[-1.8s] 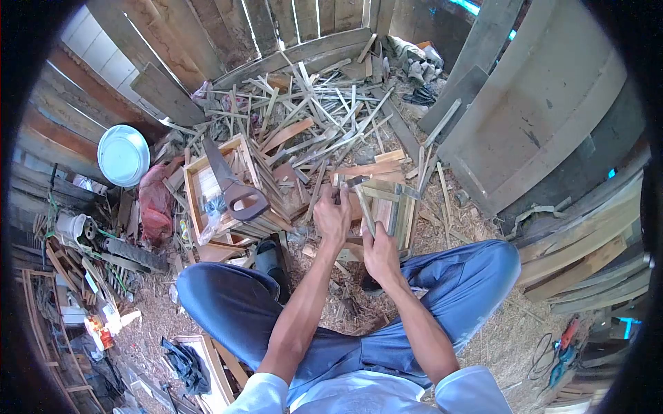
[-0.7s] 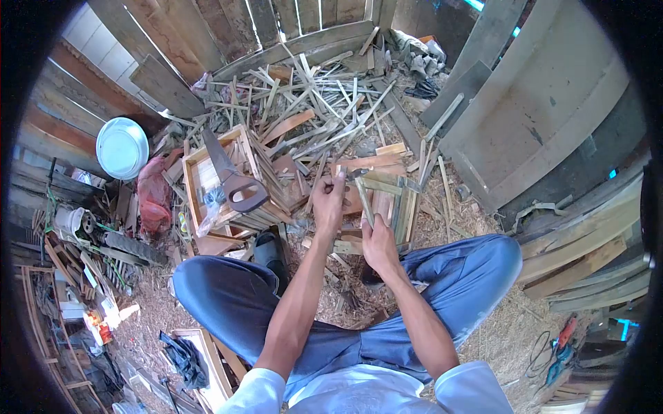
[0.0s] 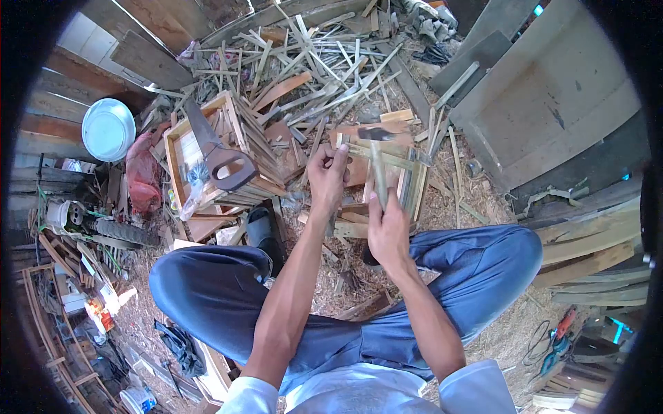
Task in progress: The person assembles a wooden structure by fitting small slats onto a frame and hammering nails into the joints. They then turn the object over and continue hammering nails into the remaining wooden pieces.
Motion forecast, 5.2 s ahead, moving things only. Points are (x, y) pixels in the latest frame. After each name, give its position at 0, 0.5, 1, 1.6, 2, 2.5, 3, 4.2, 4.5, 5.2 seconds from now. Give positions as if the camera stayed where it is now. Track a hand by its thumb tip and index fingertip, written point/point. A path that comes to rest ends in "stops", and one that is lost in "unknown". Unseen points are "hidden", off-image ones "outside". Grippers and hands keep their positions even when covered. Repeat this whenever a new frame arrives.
claw hammer with wooden handle: (379, 174) (380, 175) (370, 176) (370, 177) (390, 180) (375, 174) (391, 181) (392, 182) (399, 184) (372, 176)
right hand: (373, 193)/(378, 196) (374, 193)/(380, 197) (372, 194)/(379, 197) (370, 196)/(378, 197) (379, 191)/(387, 195) (374, 192)/(382, 197) (384, 191)/(390, 185) (381, 193)/(386, 192) (379, 194)/(384, 193) (370, 191)/(382, 188)

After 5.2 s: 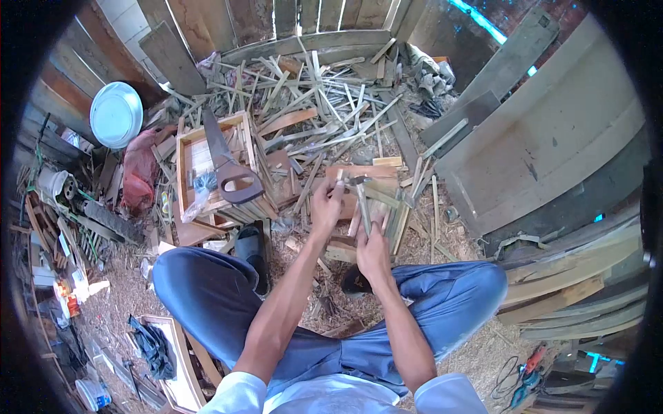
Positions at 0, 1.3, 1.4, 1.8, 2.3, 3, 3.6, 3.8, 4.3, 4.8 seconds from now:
claw hammer with wooden handle: (365, 210) (368, 210) (376, 206) (382, 208) (382, 212) (400, 211) (436, 205) (430, 192) (419, 204) (404, 201)
small slatted wooden box frame: (367, 215) (369, 215) (371, 215) (369, 220) (367, 217) (352, 215) (371, 213) (371, 209) (367, 207) (345, 187)
left hand: (343, 178)/(342, 189) (344, 181)/(344, 188) (349, 183)/(349, 188) (347, 193)/(342, 188) (352, 193)/(344, 189) (346, 167)/(346, 160) (404, 192)/(376, 162) (403, 186)/(375, 157) (407, 196)/(390, 191) (392, 180)/(369, 177)
right hand: (362, 222)/(371, 222) (367, 223)/(372, 227) (371, 222)/(376, 228) (375, 221)/(378, 217) (376, 224)/(379, 227) (393, 226)/(396, 225) (431, 219)/(433, 215) (427, 203)/(429, 204) (419, 197)/(412, 212) (405, 196)/(390, 202)

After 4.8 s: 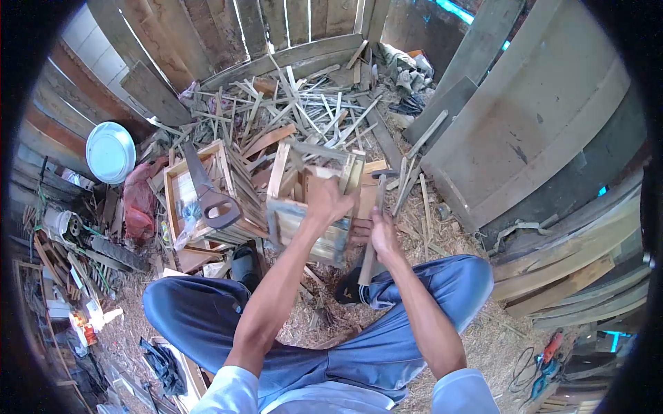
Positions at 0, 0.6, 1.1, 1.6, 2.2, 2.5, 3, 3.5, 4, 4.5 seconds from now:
claw hammer with wooden handle: (378, 207) (376, 195) (370, 187) (377, 203) (374, 204) (376, 198) (370, 208) (378, 214) (383, 200) (375, 200)
small slatted wooden box frame: (314, 202) (305, 185) (308, 196) (310, 204) stops
left hand: (359, 189)/(339, 188) (337, 187)/(322, 167) (321, 198)/(323, 173) (346, 203)/(331, 190) (350, 201)/(337, 190) (350, 201)/(339, 190) (353, 198)/(339, 188) (353, 209)/(342, 197) stops
right hand: (377, 203)/(365, 210) (368, 202)/(368, 210) (364, 197)/(364, 204) (375, 220)/(381, 220) (372, 219)/(380, 218) (373, 217)/(381, 216) (372, 219)/(381, 218) (379, 227)/(389, 221) (375, 220)/(384, 216) (375, 218)/(383, 216)

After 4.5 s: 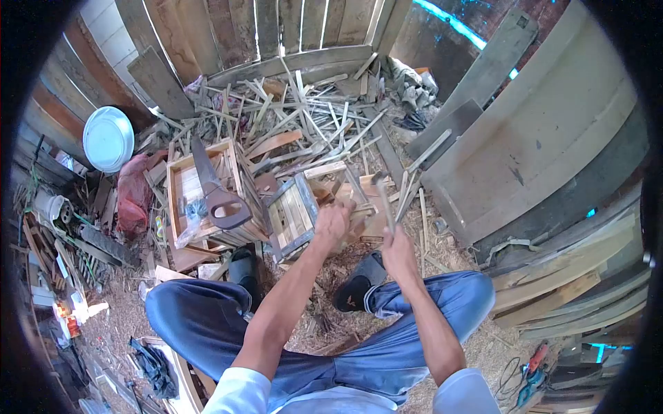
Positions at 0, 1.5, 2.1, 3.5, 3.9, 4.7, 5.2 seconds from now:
claw hammer with wooden handle: (387, 212) (394, 210) (390, 192) (429, 213) (404, 226) (408, 222) (413, 209)
small slatted wooden box frame: (315, 211) (328, 216) (342, 221) (370, 195) (369, 194) (364, 193) (362, 193)
left hand: (363, 216)/(351, 204) (373, 207)/(361, 200) (354, 188)/(351, 197) (369, 203)/(367, 183) (369, 205)/(365, 181) (358, 208)/(354, 187) (357, 207)/(356, 186)
right hand: (387, 229)/(393, 228) (379, 217)/(382, 216) (375, 209)/(379, 204) (412, 231)/(404, 238) (402, 234)/(399, 241) (414, 223)/(409, 231) (407, 222)/(404, 229)

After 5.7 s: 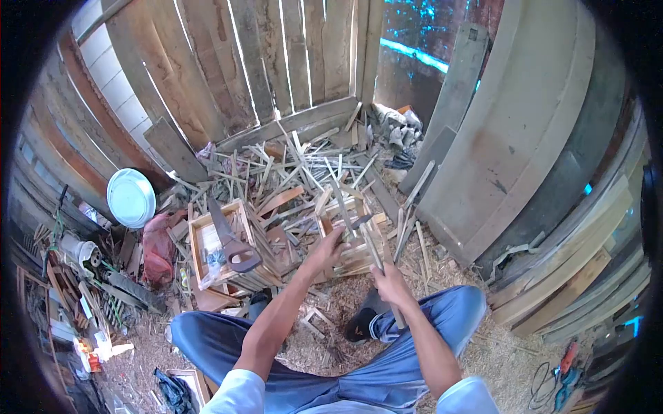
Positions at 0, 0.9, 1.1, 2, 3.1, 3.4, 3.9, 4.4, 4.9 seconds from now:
claw hammer with wooden handle: (374, 252) (391, 225) (393, 224) (362, 233) (369, 241) (370, 240) (381, 242) (364, 247) (371, 255)
small slatted wooden box frame: (350, 233) (348, 229) (348, 229) (318, 239) (346, 232) (348, 230) (315, 251) (310, 263) (316, 269)
left hand: (349, 242)/(345, 222) (356, 218)/(353, 203) (355, 256)/(352, 230) (299, 251)/(305, 236) (340, 238)/(343, 222) (340, 237)/(343, 222) (299, 274)/(306, 261) (312, 279)/(313, 267) (347, 279)/(339, 277)
right hand: (372, 262)/(376, 271) (379, 242)/(385, 234) (383, 241)/(388, 236) (356, 248)/(364, 244) (379, 254)/(383, 259) (380, 255)/(382, 258) (377, 249)/(375, 255) (361, 253)/(361, 259) (366, 265)/(365, 268)

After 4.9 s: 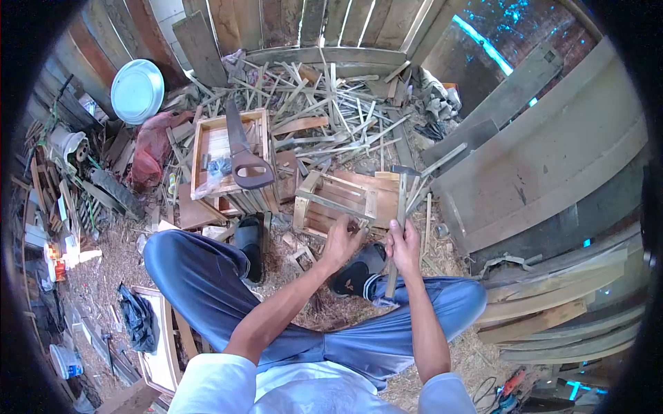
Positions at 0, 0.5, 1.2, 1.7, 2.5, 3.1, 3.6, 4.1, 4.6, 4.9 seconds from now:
claw hammer with wooden handle: (401, 210) (410, 211) (395, 229) (392, 232) (393, 221) (397, 217) (390, 220) (386, 218) (384, 217) (380, 214)
right hand: (393, 218)/(389, 222) (410, 222)/(408, 225) (405, 242)/(408, 233) (405, 244)/(405, 232) (404, 244)/(404, 234) (401, 231)/(405, 221) (386, 231)/(389, 228) (383, 231)/(387, 227) (382, 231)/(386, 226) (378, 227)/(382, 221)

